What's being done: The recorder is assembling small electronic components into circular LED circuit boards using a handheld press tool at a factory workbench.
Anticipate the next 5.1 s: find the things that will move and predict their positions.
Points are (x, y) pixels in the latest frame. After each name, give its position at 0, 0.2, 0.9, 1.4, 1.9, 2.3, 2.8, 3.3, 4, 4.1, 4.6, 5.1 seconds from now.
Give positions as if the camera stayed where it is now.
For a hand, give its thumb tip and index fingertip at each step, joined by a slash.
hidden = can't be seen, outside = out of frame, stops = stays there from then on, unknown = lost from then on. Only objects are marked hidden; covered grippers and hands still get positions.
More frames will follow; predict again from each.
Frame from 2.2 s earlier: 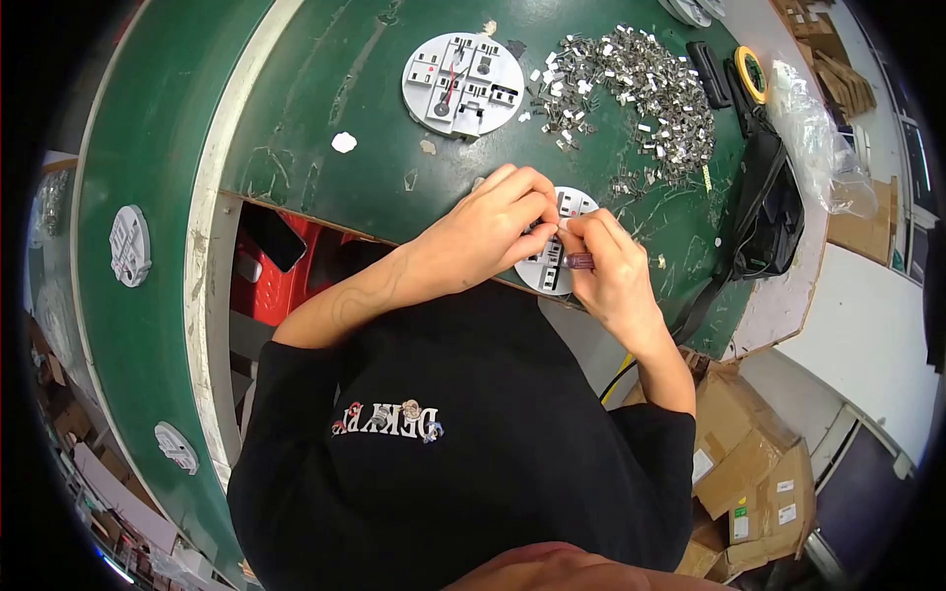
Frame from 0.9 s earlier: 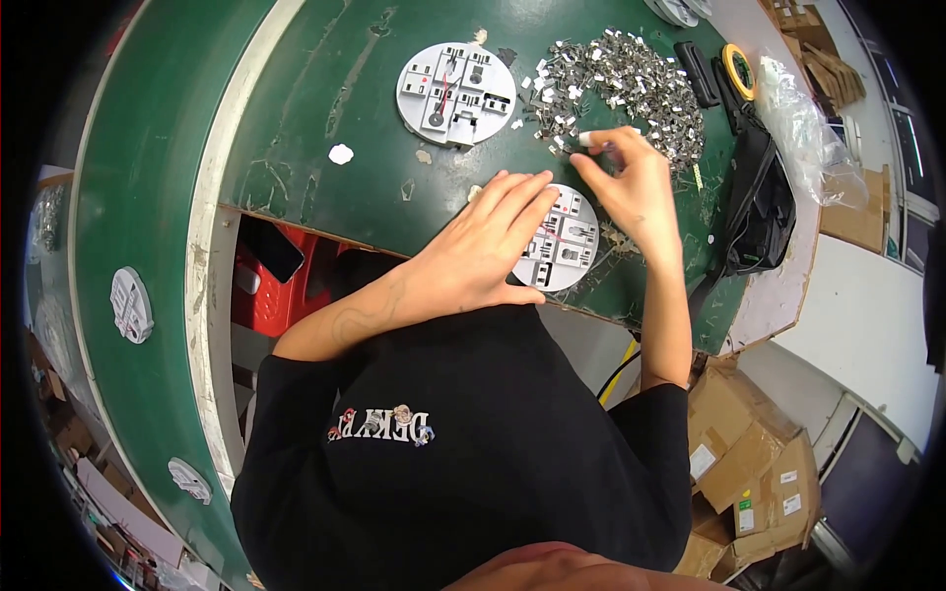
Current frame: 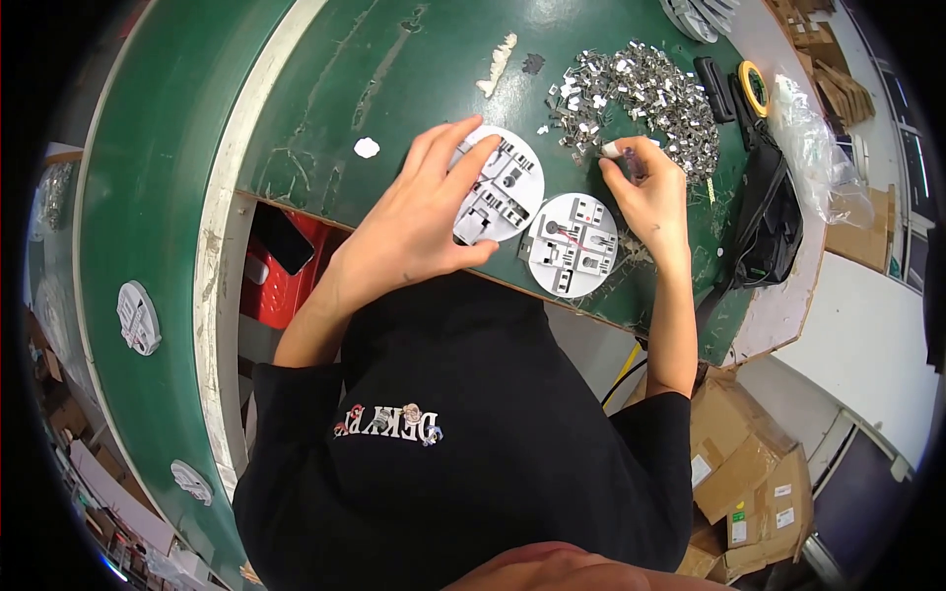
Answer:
round white plastic socket disc: (489, 183) (489, 183) (479, 193) (471, 199) (465, 198) (453, 207) (449, 212) (446, 210) (447, 218) (450, 211) (476, 182) (490, 180)
purple-handled press tool: (633, 165) (640, 165) (606, 163) (569, 180) (545, 173) (517, 205) (500, 231) (585, 154) (557, 172) (535, 173) (645, 184) (638, 178)
small metal contact clip: hidden (605, 150) (547, 171) (502, 186) (491, 184) (472, 188) hidden hidden hidden hidden hidden hidden
small metal contact clip: hidden hidden hidden hidden hidden hidden hidden hidden hidden hidden (598, 158) (569, 169)
left hand: (477, 231)/(495, 135) (479, 236)/(499, 142) (476, 242)/(495, 164) (471, 204)/(483, 193) (469, 202)/(479, 189) (455, 207)/(458, 197) (455, 215)/(452, 209) (479, 260)/(458, 162) (483, 276)/(460, 169) (482, 268)/(459, 164) (485, 231)/(486, 147) (493, 188)/(497, 170)
right hand: (606, 168)/(609, 152) (607, 168)/(612, 157) (551, 192)/(551, 170) (520, 191)/(522, 179) (513, 191)/(511, 177) (498, 195)/(493, 185) (505, 216)/(488, 206) (485, 166)/(506, 194) (496, 132)/(497, 205) (492, 125)/(484, 199) (617, 178)/(618, 162) (580, 183)/(581, 171)

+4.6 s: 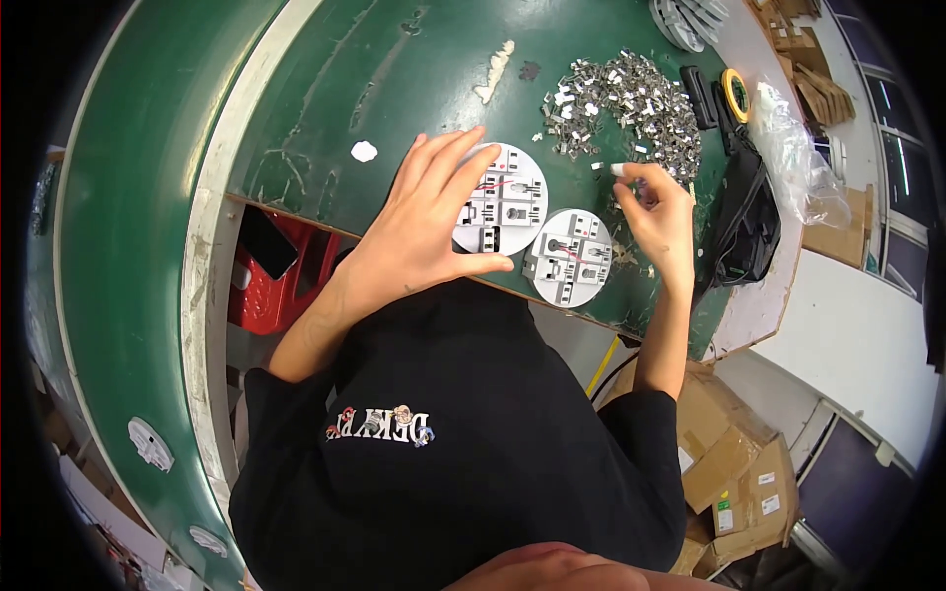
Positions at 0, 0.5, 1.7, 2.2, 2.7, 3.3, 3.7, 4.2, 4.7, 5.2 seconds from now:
purple-handled press tool: (645, 194) (646, 194) (583, 202) (558, 223) (525, 222) (518, 239) (550, 194) (634, 241) (631, 241) (630, 169)
small metal contact clip: (599, 165) (578, 181) (521, 201) (502, 205) hidden hidden hidden hidden hidden hidden
left hand: (490, 242)/(496, 155) (501, 198)/(507, 181) (495, 210)/(503, 201) (484, 220)/(488, 207) (478, 211)/(477, 204) (475, 215)/(481, 203) (481, 229)/(482, 191) (503, 263)/(506, 155) (502, 259)/(509, 151) (474, 234)/(489, 139)
right hand: (617, 187)/(619, 171) (589, 196)/(590, 184) (535, 223)/(541, 211) (519, 215)/(521, 203) (521, 219)/(512, 207) (525, 225)/(509, 210) (526, 191)/(544, 215) (600, 188)/(580, 250) (568, 198)/(573, 249) (614, 169)/(617, 155)

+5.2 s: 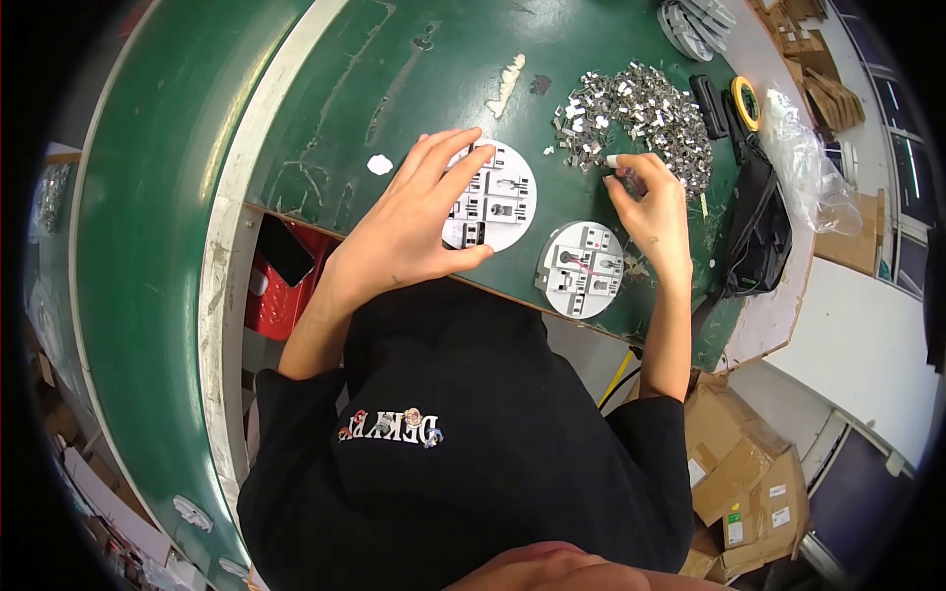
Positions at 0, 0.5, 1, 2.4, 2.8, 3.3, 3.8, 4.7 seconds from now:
round white plastic socket disc: (581, 269) (581, 269) (581, 269) (585, 255) (592, 257) (593, 253) stops
round white plastic socket disc: (485, 197) (463, 187) (171, 349) stops
purple-handled press tool: (631, 180) (637, 189) (686, 250) (674, 298) (639, 295) (635, 291) (622, 278) (617, 268)
small metal contact clip: hidden hidden (633, 244) (626, 273) (601, 263) (597, 258) (585, 251) (584, 245)
left hand: (481, 241)/(491, 154) (474, 228)/(492, 133) (298, 97)/(254, 62) (573, 296)/(593, 241) (577, 265)/(579, 258) (580, 263)/(580, 255) (568, 258)/(571, 249) (565, 254)/(570, 243)
right hand: (616, 181)/(618, 167) (620, 185)/(623, 173) (635, 246)/(642, 236) (631, 283)/(638, 274) (606, 273)/(616, 273) (599, 272)/(608, 266) (597, 264)/(596, 253) (602, 255)/(600, 254)

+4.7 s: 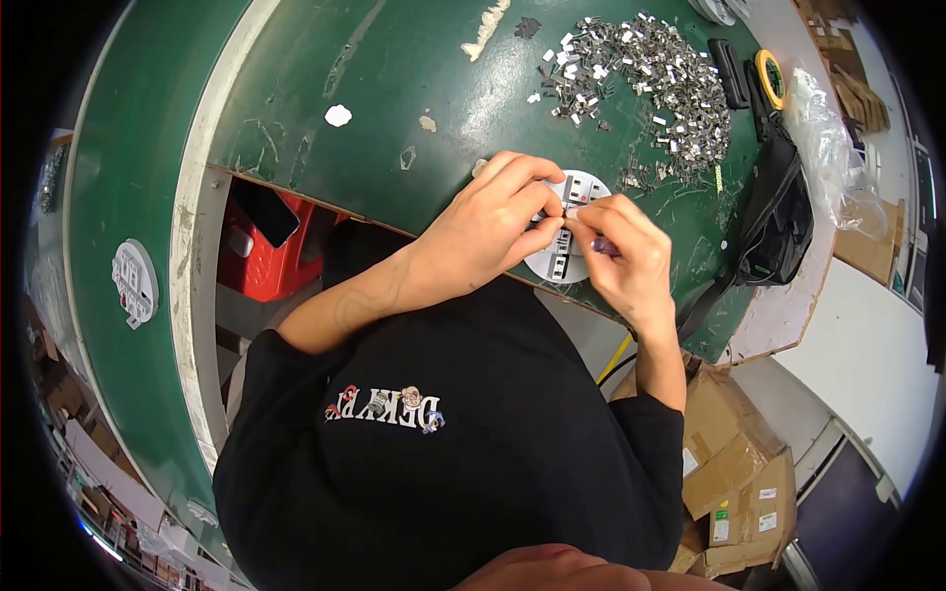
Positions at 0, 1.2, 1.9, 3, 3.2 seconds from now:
round white plastic socket disc: (568, 228) (570, 234) (117, 93) stops
purple-handled press tool: (603, 245) (694, 273) (681, 234) (686, 206) (689, 204)
left hand: (543, 224)/(548, 213) (554, 273)/(591, 173) (258, 20)/(207, 18) unknown
right hand: (587, 228)/(583, 228) (682, 232)/(651, 261) (706, 210)/(676, 199) (702, 187)/(692, 202) (704, 186)/(694, 203)

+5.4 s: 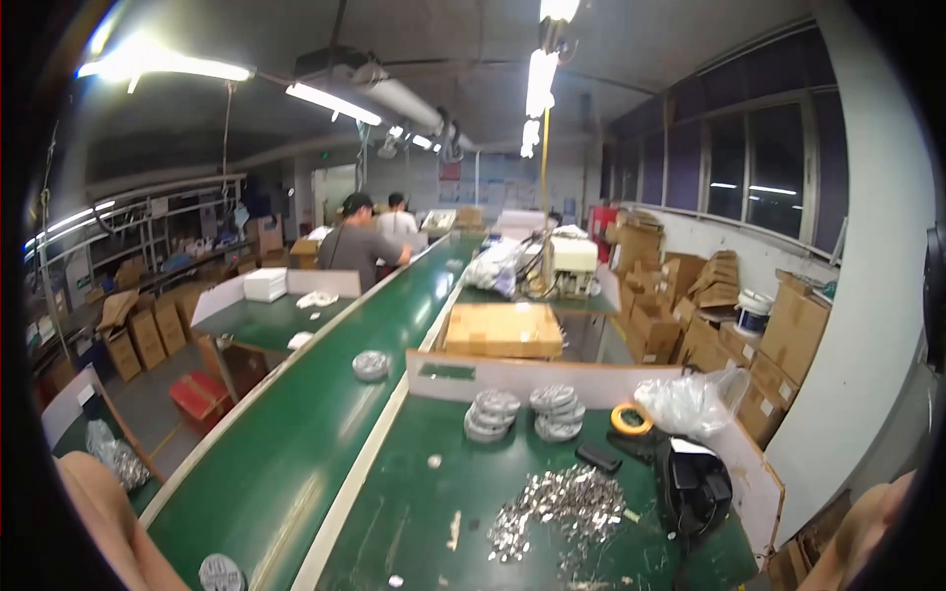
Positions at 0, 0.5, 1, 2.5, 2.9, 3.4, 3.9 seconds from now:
purple-handled press tool: hidden hidden hidden (566, 537) (543, 549) (550, 546) (567, 560)
round white plastic socket disc: (371, 362) (371, 362) (371, 362) (444, 524) (446, 520) outside (492, 568)
round white plastic socket disc: (371, 372) (371, 372) (371, 372) (445, 542) (443, 530) stops
left hand: (82, 291)/(82, 251) (95, 321)/(96, 291) (115, 403)/(117, 382) (427, 551)/(425, 511) (456, 544)/(428, 490) outside/(487, 567) outside

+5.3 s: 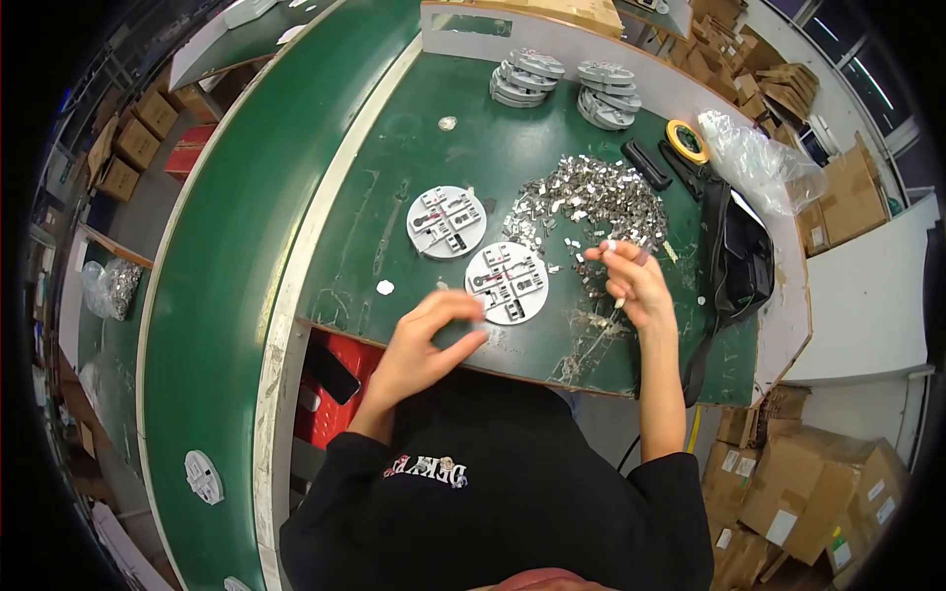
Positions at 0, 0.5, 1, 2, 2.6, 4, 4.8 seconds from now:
purple-handled press tool: (640, 259) (633, 287) (605, 321) (577, 336) (546, 359) (608, 312) (616, 267)
round white plastic socket disc: (507, 282) (533, 305) (529, 300) (513, 300) (501, 302) (513, 305) hidden
small metal contact clip: hidden (582, 307) (549, 325) (538, 325) hidden hidden hidden
left hand: (486, 353)/(487, 321) (534, 367)/(541, 294) (531, 344)/(538, 323) (520, 336)/(526, 325) (513, 338)/(519, 329) (536, 384)/(538, 305) unknown
right hand: (607, 256)/(601, 243) (590, 307)/(585, 294) (565, 332)/(561, 327) (553, 331)/(552, 324) (550, 348)/(541, 337) (568, 294)/(582, 333) (580, 275)/(581, 261)

